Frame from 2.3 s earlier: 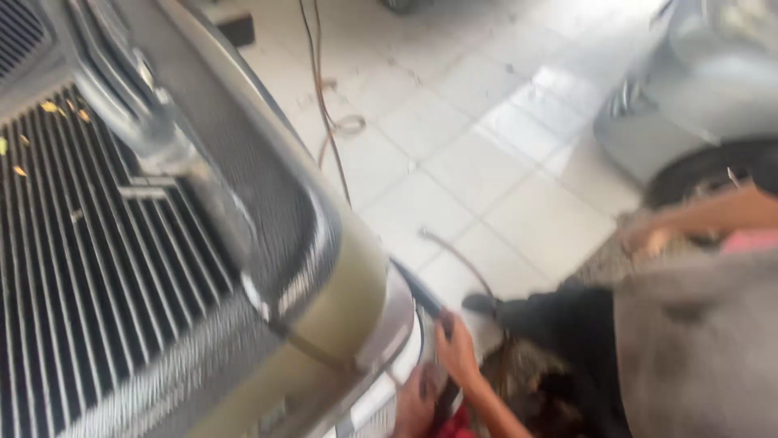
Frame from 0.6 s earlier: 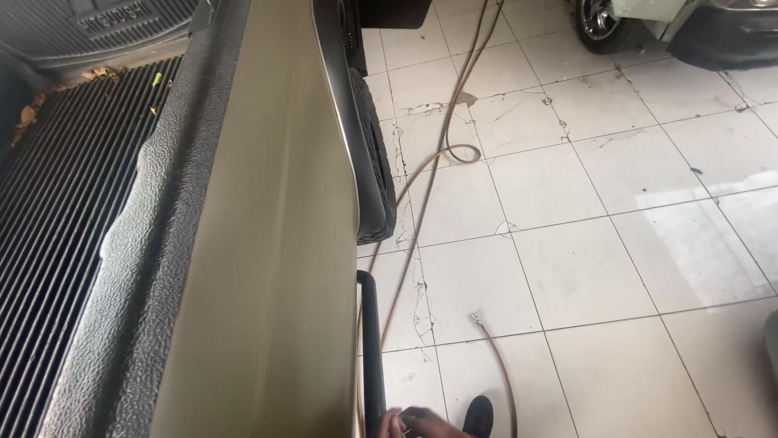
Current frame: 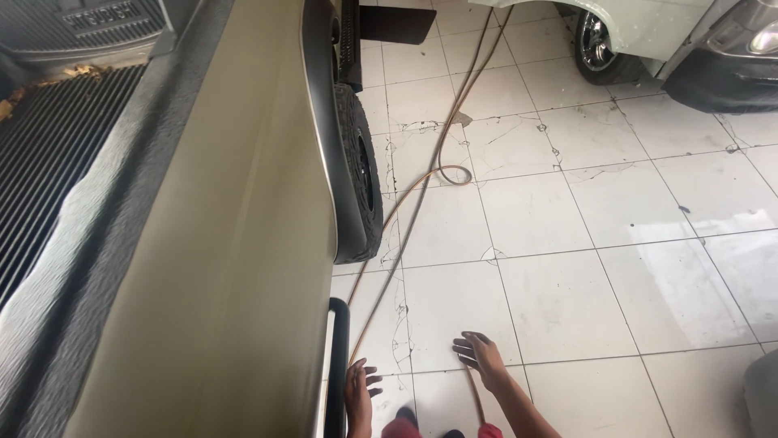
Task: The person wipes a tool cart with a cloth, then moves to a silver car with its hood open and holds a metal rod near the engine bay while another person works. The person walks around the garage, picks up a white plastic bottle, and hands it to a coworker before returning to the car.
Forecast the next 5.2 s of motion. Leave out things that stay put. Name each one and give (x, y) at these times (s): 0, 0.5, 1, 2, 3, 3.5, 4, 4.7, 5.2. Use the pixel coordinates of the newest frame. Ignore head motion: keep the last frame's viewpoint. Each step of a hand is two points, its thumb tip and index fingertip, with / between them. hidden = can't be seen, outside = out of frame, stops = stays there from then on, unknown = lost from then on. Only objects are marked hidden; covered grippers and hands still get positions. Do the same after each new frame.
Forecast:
left hand: (359, 367)/(365, 360) (385, 256)/(390, 255) (403, 145)/(408, 147) outside outside outside outside outside outside

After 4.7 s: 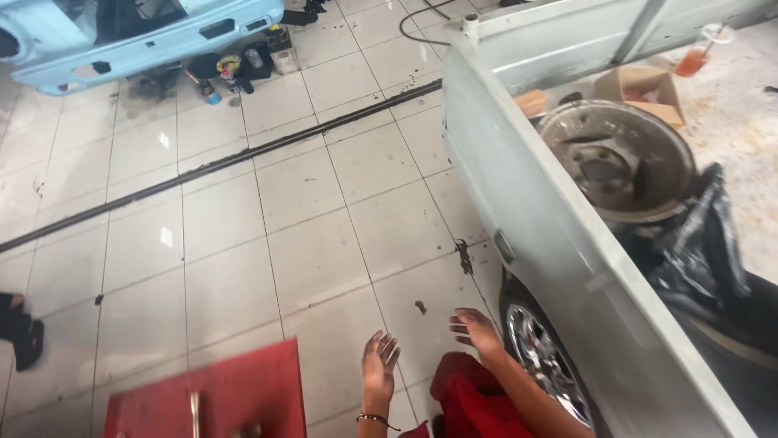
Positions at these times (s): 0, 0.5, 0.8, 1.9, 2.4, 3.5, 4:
left hand: (374, 339)/(380, 333) (319, 206)/(325, 207) (306, 160)/(312, 164) outside outside outside outside
right hand: (462, 314)/(456, 312) (393, 151)/(388, 155) (373, 95)/(370, 102) outside outside outside outside

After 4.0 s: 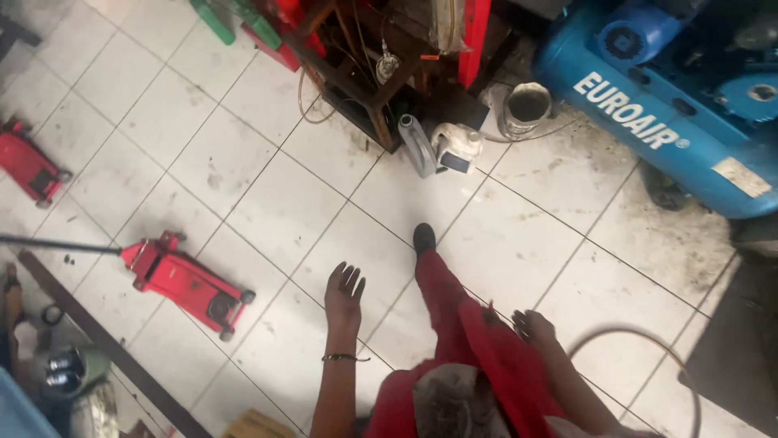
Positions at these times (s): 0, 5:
white plastic bottle: (456, 147) outside
left hand: (338, 276)/(344, 265) outside
right hand: (526, 310)/(521, 312) outside

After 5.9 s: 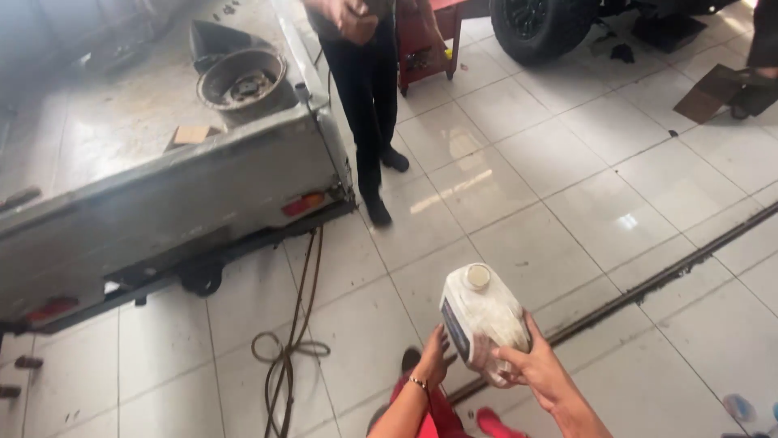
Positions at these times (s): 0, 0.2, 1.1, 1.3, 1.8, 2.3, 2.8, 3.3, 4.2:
white plastic bottle: (484, 322) (456, 260) (442, 118) (480, 82) outside hidden hidden hidden hidden
left hand: (442, 324)/(448, 323) (422, 277)/(446, 282) (439, 144)/(455, 146) (446, 139)/(458, 144) (452, 140)/(456, 145) (400, 138)/(400, 140) (346, 71)/(350, 68) (327, 65)/(329, 63) outside
right hand: (497, 351)/(519, 313) (463, 263)/(483, 237) (466, 84)/(470, 62) (496, 59)/(504, 45) (542, 86)/(545, 85) (459, 102)/(454, 98) (401, 50)/(397, 49) (382, 29)/(382, 34) outside

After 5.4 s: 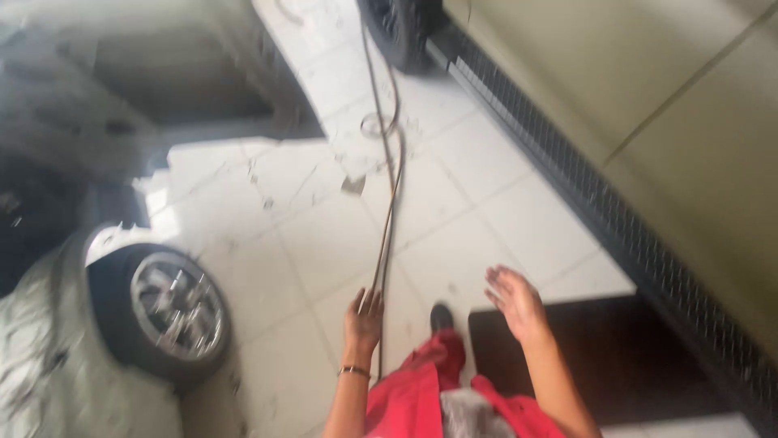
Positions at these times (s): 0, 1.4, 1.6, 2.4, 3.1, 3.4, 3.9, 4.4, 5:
left hand: (355, 301)/(363, 291) outside outside outside outside outside outside outside outside
right hand: (506, 277)/(498, 272) outside outside outside outside outside outside outside outside

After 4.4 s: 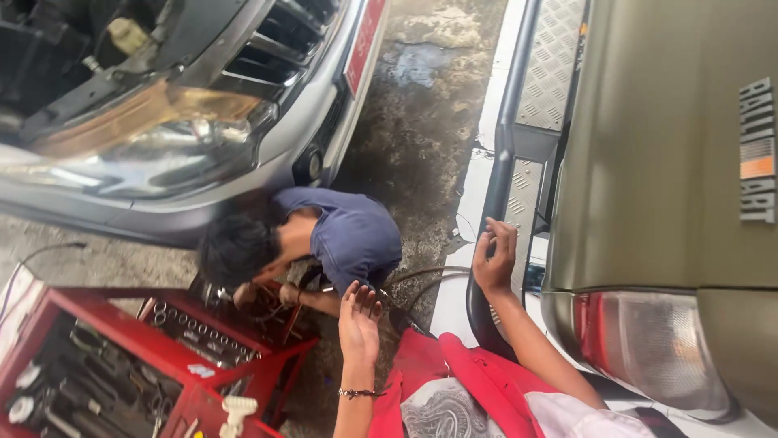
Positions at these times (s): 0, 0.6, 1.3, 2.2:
left hand: (349, 297)/(355, 285) (337, 230)/(345, 220) (356, 56)/(359, 51) outside
right hand: (485, 236)/(487, 221) (501, 204)/(512, 188) (518, 38)/(528, 27) outside

